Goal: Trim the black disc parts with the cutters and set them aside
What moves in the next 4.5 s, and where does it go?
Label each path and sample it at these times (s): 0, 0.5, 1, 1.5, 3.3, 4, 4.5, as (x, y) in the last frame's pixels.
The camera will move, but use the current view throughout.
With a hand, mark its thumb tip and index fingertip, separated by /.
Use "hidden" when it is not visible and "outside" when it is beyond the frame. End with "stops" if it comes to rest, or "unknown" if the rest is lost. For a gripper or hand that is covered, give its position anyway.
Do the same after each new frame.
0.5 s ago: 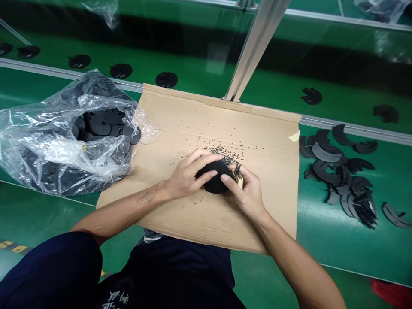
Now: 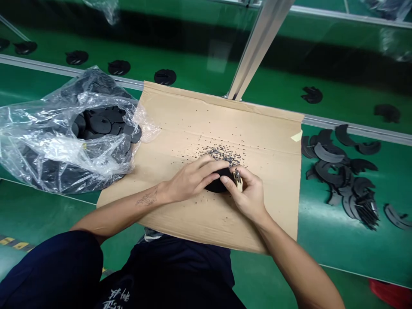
yellow-handled cutters: (238, 179) (239, 190) (240, 191) (241, 190) (216, 178) (230, 172) (231, 173)
black crescent part: (220, 183) (221, 179) (222, 182) (221, 181) hidden (211, 167) (212, 169)
black disc: (216, 178) (210, 176) (211, 179) (211, 177) hidden (205, 164) (205, 167)
left hand: (219, 175)/(232, 165) (221, 182)/(227, 170) (220, 183)/(228, 173) (221, 184)/(229, 173) unknown
right hand: (222, 175)/(227, 179) (224, 180)/(222, 177) (223, 183)/(223, 179) (224, 182)/(225, 181) (222, 184)/(219, 167) (222, 177)/(228, 159) (229, 175)/(228, 164)

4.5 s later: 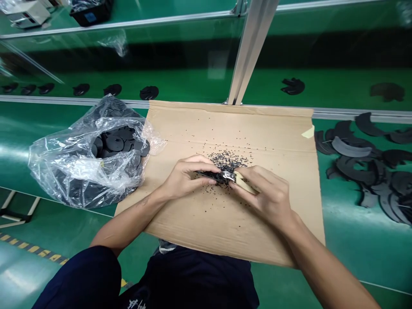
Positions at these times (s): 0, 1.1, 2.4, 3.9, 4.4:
yellow-handled cutters: (236, 179) (240, 180) (237, 177) (252, 171) (250, 172)
black crescent part: (216, 176) (219, 179) (196, 127) (176, 87) (176, 87)
black disc: (209, 174) (212, 175) (191, 127) (174, 89) (174, 89)
left hand: (218, 180)/(222, 172) (209, 173)/(223, 170) (196, 116)/(196, 130) outside unknown
right hand: (234, 181)/(232, 170) (240, 177)/(235, 170) (241, 176)/(236, 166) (258, 169)/(249, 159) (260, 169)/(247, 160)

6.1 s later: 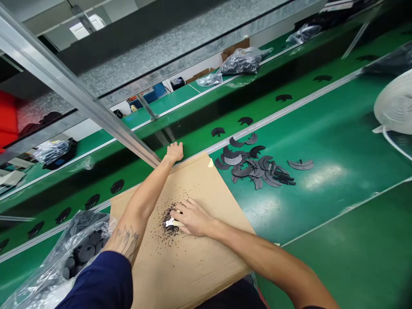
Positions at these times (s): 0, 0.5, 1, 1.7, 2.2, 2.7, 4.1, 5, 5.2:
yellow-handled cutters: (174, 223) (188, 197) (174, 203) (168, 208) (170, 213) (170, 217) (171, 228) (170, 217) (170, 217)
black crescent part: (176, 149) (175, 154) (162, 208) (154, 217) (159, 224) (160, 224) (157, 227) (147, 226) (146, 226)
black disc: hidden hidden hidden (74, 240) (153, 222) (155, 223) (154, 229) (145, 229) (145, 229)
left hand: (188, 152)/(184, 148) (177, 152)/(176, 148) (170, 210)/(163, 208) (68, 241)/(78, 232) (150, 218)/(151, 210) (155, 221)/(155, 208) (157, 228)/(157, 220) (153, 228)/(150, 218) (153, 228)/(150, 218)
right hand: (178, 225)/(173, 216) (179, 198)/(178, 196) (158, 211)/(169, 205) (153, 216)/(172, 213) (155, 222)/(165, 217) (156, 223)/(168, 221) (165, 228)/(160, 228) (167, 217)/(165, 215) (169, 214)/(165, 214)

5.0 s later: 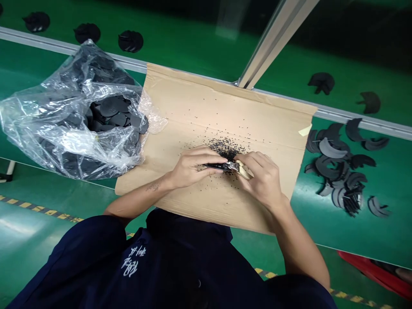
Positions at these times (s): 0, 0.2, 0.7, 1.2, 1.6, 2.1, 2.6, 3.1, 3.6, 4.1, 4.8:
yellow-handled cutters: (239, 168) (238, 168) (239, 164) (238, 177) (250, 170) (242, 170) (240, 168) (246, 174) (241, 178) (238, 179) (241, 161)
black crescent part: (222, 167) (222, 167) (221, 167) (223, 170) (231, 173) (231, 175) (233, 175) (253, 195) (247, 202) (242, 201) (234, 172)
black disc: (214, 165) (214, 166) (214, 166) (216, 166) (223, 169) (223, 171) (224, 172) (240, 186) (233, 193) (228, 192) (226, 169)
left hand: (224, 171)/(230, 160) (224, 172)/(230, 161) (226, 173)/(229, 164) (221, 168)/(226, 163) (215, 165)/(229, 163) (221, 170)/(229, 164) (226, 173)/(229, 165) (222, 173)/(236, 172) (220, 176)/(235, 177) (220, 179)/(232, 178) (205, 161)/(216, 163)
right hand: (235, 165)/(231, 160) (239, 164)/(233, 159) (240, 162)/(235, 162) (237, 170)/(231, 170) (251, 164)/(244, 160) (247, 164)/(238, 159) (244, 166)/(235, 168) (247, 164)/(243, 161) (247, 166)/(241, 165) (243, 166)/(238, 168) (247, 160)/(242, 156)

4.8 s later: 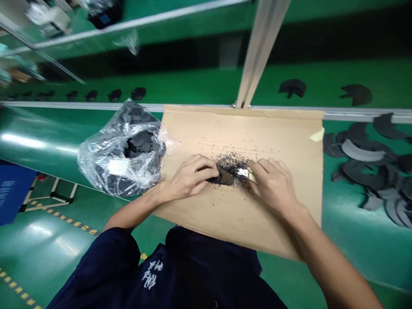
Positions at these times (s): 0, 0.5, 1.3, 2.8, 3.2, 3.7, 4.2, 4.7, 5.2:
yellow-handled cutters: (247, 173) (258, 173) (255, 177) (274, 172) (245, 163) (250, 168) (245, 169) (245, 170) (241, 175)
black crescent part: (223, 178) (182, 90) (151, 97) stops
black disc: (217, 176) (178, 92) (150, 98) stops
black crescent part: (293, 88) (293, 88) (293, 88) (253, 164) (231, 161) (237, 166) (236, 170) (234, 171) (232, 179)
black disc: hidden hidden hidden (150, 136) (198, 156) (207, 159) (216, 167) (218, 167) (220, 175)
left hand: (209, 174)/(218, 175) (174, 95)/(180, 97) (240, 126)/(234, 128) (143, 134)/(146, 128) (200, 157)/(195, 151) (211, 157)/(210, 151) (215, 166)/(219, 149) (218, 165)/(221, 153) (222, 174)/(228, 165)
right hand: (252, 172)/(247, 169) (262, 171)/(254, 166) (262, 178)/(259, 175) (254, 166)/(262, 172) (228, 157)/(242, 167) (233, 161)/(242, 169) (228, 165)/(234, 169) (227, 166)/(231, 170) (223, 171)/(228, 168)

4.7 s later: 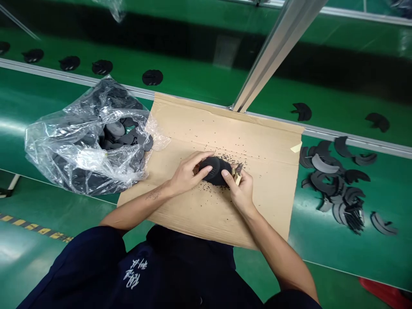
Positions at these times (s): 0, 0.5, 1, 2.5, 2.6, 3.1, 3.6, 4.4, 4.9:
yellow-handled cutters: (238, 174) (234, 178) (235, 185) (229, 178) (229, 179) (229, 174) (241, 180) (231, 181) (227, 184)
black crescent part: (223, 172) (220, 180) (219, 178) (216, 180) (216, 180) (215, 179) (221, 177) (217, 183) (215, 185)
black disc: (211, 168) (213, 177) (208, 174) (208, 178) (208, 178) (206, 178) (209, 175) (209, 181) (207, 182)
left hand: (212, 166)/(216, 154) (215, 176)/(222, 167) (217, 178)/(219, 167) (213, 180)/(223, 171) (214, 181)/(222, 172) (213, 179)/(221, 171) (212, 176)/(209, 173) (212, 181)/(222, 176) (213, 182)/(219, 177)
right hand: (221, 169)/(223, 172) (217, 174)/(220, 170) (220, 178)/(220, 177) (232, 173)/(224, 170) (232, 173)/(225, 171) (237, 169)/(233, 173) (227, 178)/(227, 172) (233, 175)/(227, 175) (229, 173)/(229, 179)

